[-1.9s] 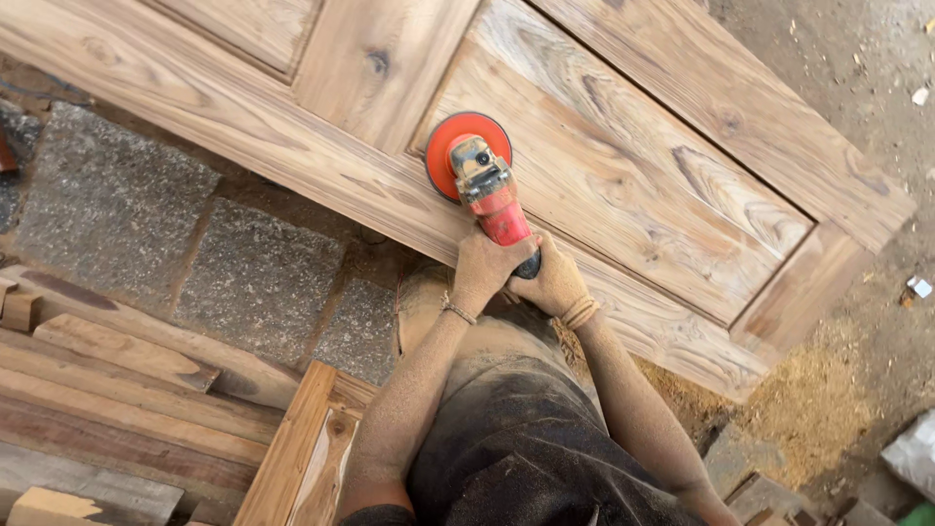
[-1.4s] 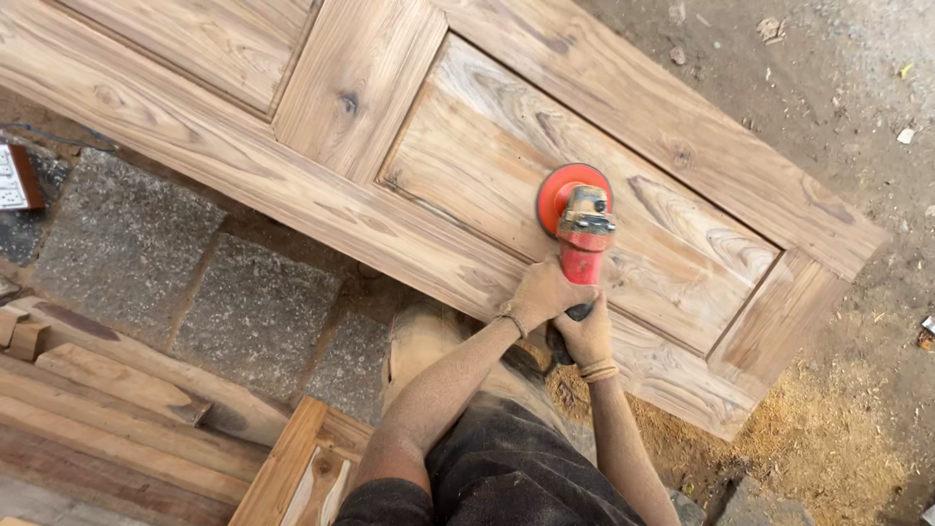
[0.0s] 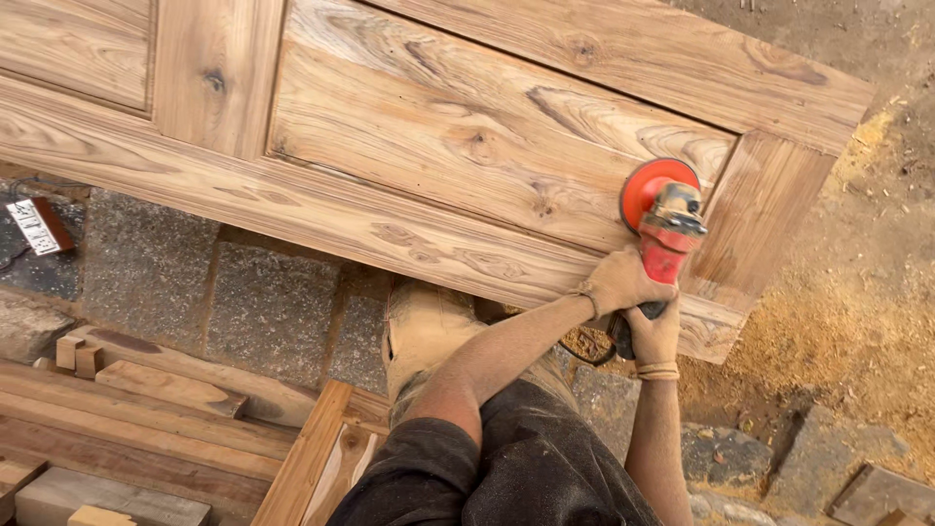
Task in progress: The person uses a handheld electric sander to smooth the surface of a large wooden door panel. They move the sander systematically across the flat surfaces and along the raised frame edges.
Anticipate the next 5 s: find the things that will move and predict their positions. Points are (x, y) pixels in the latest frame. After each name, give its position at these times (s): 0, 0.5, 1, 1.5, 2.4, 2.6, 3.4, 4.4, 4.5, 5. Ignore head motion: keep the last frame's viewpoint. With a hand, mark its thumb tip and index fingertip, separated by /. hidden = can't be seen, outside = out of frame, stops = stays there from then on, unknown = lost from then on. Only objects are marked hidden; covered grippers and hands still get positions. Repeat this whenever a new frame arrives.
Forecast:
red electric disc sander: (668, 232) (528, 197) (386, 151) (680, 258) (375, 146) (338, 120) (763, 280) (698, 259) (699, 267) (688, 205)
left hand: (672, 294)/(637, 272) (542, 256)/(525, 233) (431, 194)/(421, 187) (691, 319)/(665, 292) (416, 194)/(409, 188) (384, 167)/(382, 169) (769, 340)/(729, 305) (701, 322)/(666, 283) (705, 330)/(673, 292) (681, 272)/(638, 235)
right hand: (626, 300)/(655, 279) (501, 276)/(540, 241) (407, 233)/(434, 174) (636, 326)/(671, 308) (397, 232)/(424, 191) (369, 211)/(395, 163) (707, 336)/(737, 328) (648, 330)/(683, 299) (646, 335)/(678, 305) (631, 288)/(657, 262)

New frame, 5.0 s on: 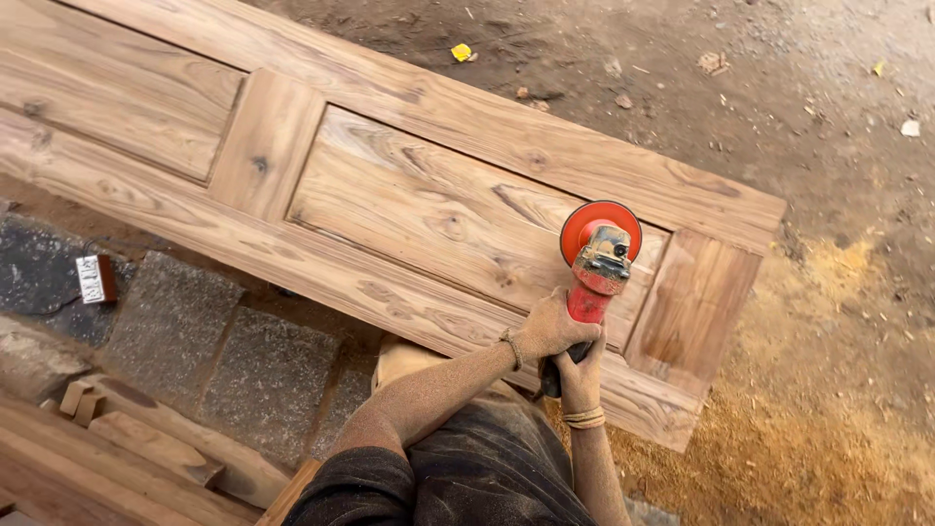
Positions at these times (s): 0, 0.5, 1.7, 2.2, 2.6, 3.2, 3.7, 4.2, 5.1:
red electric disc sander: (599, 272) (385, 136) (434, 157) (539, 192) (637, 227) (764, 274) (589, 200) (336, 132) (557, 169)
left hand: (598, 331)/(567, 301) (408, 179)/(395, 178) (467, 198)/(447, 196) (567, 241)/(536, 231) (662, 281)/(618, 263) (775, 334)/(728, 307) (596, 253)/(575, 239) (364, 163)/(350, 171) (580, 219)/(550, 210)
right hand: (553, 342)/(579, 322) (368, 210)/(394, 188) (426, 225)/(456, 182) (530, 264)/(563, 222) (622, 300)/(652, 265) (729, 332)/(748, 312) (562, 269)/(579, 252) (340, 197)/(364, 162) (538, 237)/(565, 214)

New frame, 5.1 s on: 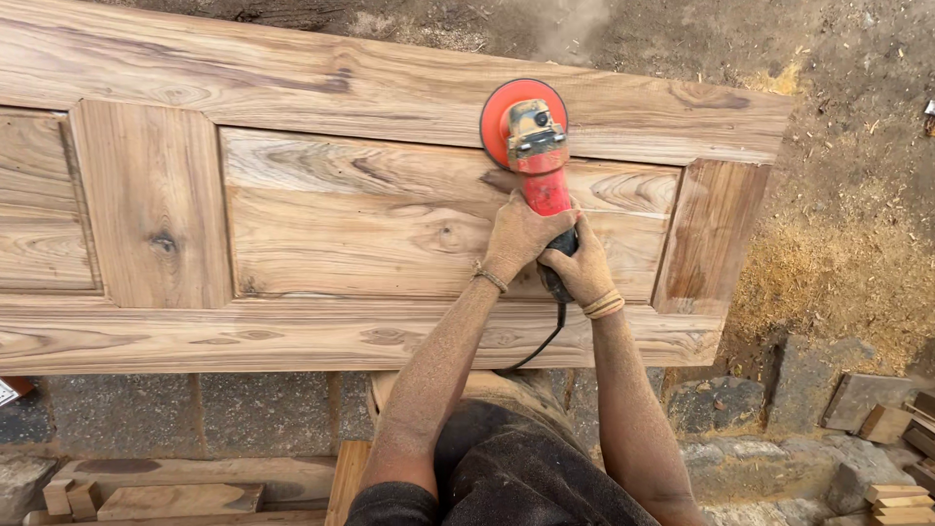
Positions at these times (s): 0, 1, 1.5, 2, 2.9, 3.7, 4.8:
red electric disc sander: (538, 156) (562, 148) (225, 146) (208, 144) (716, 173) (446, 130) (415, 125)
left hand: (578, 217)/(532, 196) (584, 212)/(545, 187) (291, 200)/(278, 205) (276, 187)/(272, 186) (725, 234)/(674, 209) (481, 193)/(441, 174) (468, 178)/(428, 169)
right hand: (540, 251)/(558, 211) (543, 234)/(553, 207) (262, 244)/(276, 192) (268, 240)/(274, 167) (686, 246)/(698, 226) (440, 221)/(452, 193) (436, 223)/(454, 172)

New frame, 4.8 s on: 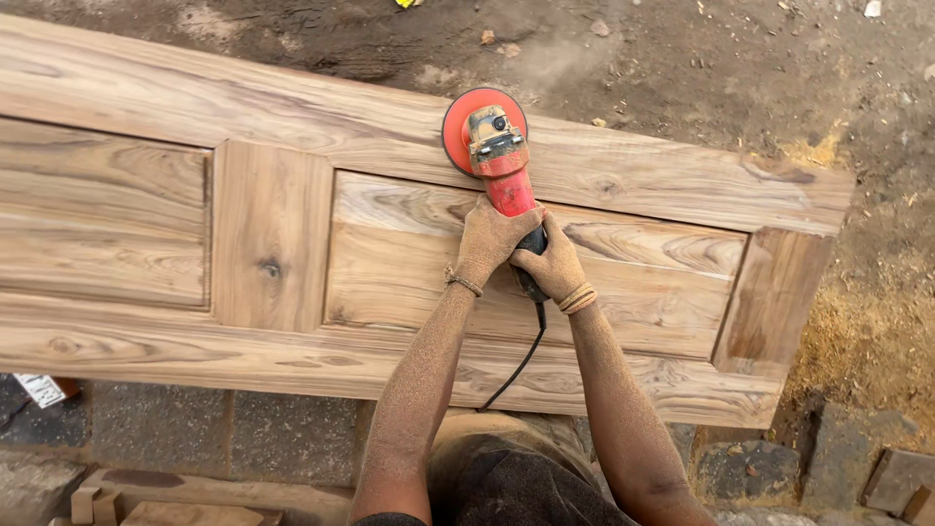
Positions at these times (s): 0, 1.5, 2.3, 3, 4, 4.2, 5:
red electric disc sander: (498, 159) (373, 138) (280, 130) (521, 183) (10, 142) (29, 138) (444, 202)
left hand: (544, 212)/(500, 200) (418, 201)/(396, 191) (337, 177)/(311, 171) (541, 251)/(507, 226) (73, 174)/(89, 180) (114, 172)/(107, 176) (491, 252)/(455, 245)
right hand: (511, 251)/(530, 204) (380, 237)/(396, 207) (318, 227)/(341, 175) (499, 270)/(512, 253) (88, 235)/(120, 180) (115, 235)/(140, 174) (466, 291)/(487, 250)

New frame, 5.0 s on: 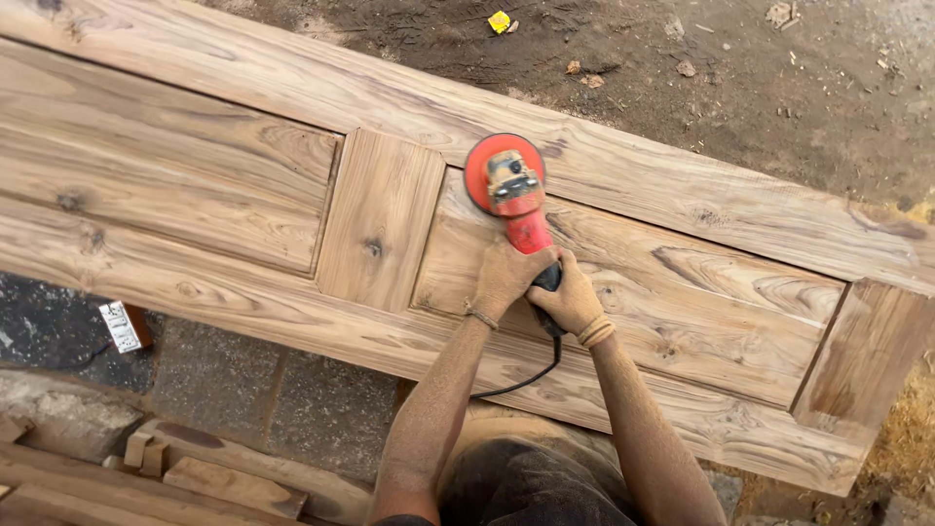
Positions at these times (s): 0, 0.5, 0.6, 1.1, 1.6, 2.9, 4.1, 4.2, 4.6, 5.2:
red electric disc sander: (517, 200) (586, 215) (543, 198) (362, 194) (599, 218) (637, 237) (859, 305) (863, 307) (899, 330) (842, 304)
left hand: (559, 251)/(521, 244) (612, 275)/(566, 253) (574, 258)/(536, 244) (417, 229)/(393, 227) (644, 274)/(605, 257) (665, 278)/(646, 280) (881, 357)/(822, 325) (883, 360)/(821, 329) (914, 383)/(853, 347) (855, 360)/(797, 333)
right hand: (528, 288)/(551, 252) (567, 295)/(583, 275) (530, 283)/(550, 260) (404, 280)/(421, 233) (605, 310)/(624, 275) (653, 320)/(667, 267) (861, 380)/(879, 339) (866, 383)/(878, 342) (881, 394)/(889, 367) (840, 381)/(849, 346)

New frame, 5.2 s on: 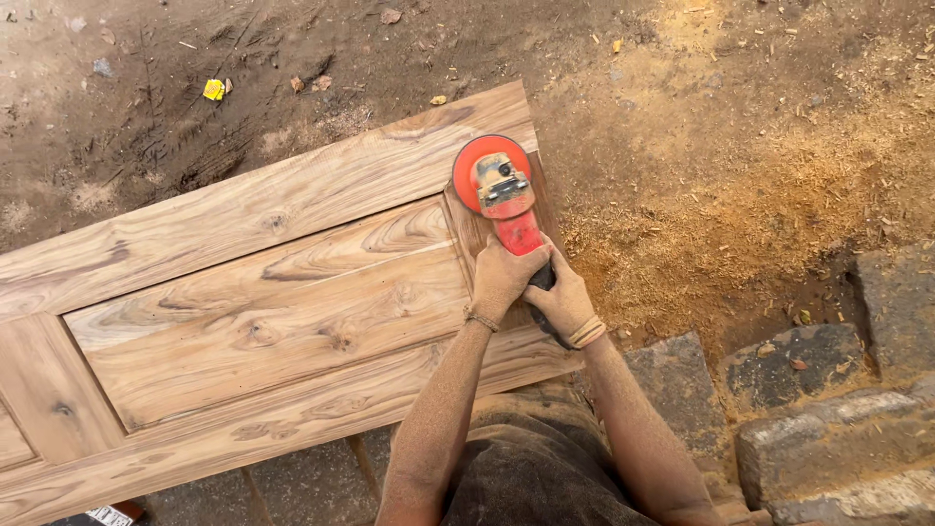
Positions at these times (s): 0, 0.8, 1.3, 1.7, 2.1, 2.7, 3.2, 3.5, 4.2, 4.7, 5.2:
red electric disc sander: (505, 202) (512, 214) (501, 198) (336, 260) (370, 246) (513, 209) (612, 196) (588, 206) (256, 191) (220, 199) (355, 166)
left hand: (550, 250)/(509, 246) (551, 262)/(509, 253) (535, 247)/(498, 239) (386, 289)/(370, 277) (419, 278)/(403, 267) (556, 256)/(521, 247) (640, 252)/(599, 228) (612, 264)/(568, 243) (312, 216)/(298, 220) (268, 217)/(264, 218) (407, 190)/(392, 193)
right hand: (522, 288)/(544, 236) (521, 296)/(544, 245) (497, 282)/(520, 237) (374, 331)/(376, 273) (407, 322)/(417, 265) (527, 295)/(547, 247) (596, 281)/(617, 255) (567, 294)/(592, 263) (297, 272)/(300, 210) (261, 266)/(263, 201) (390, 236)/(398, 175)

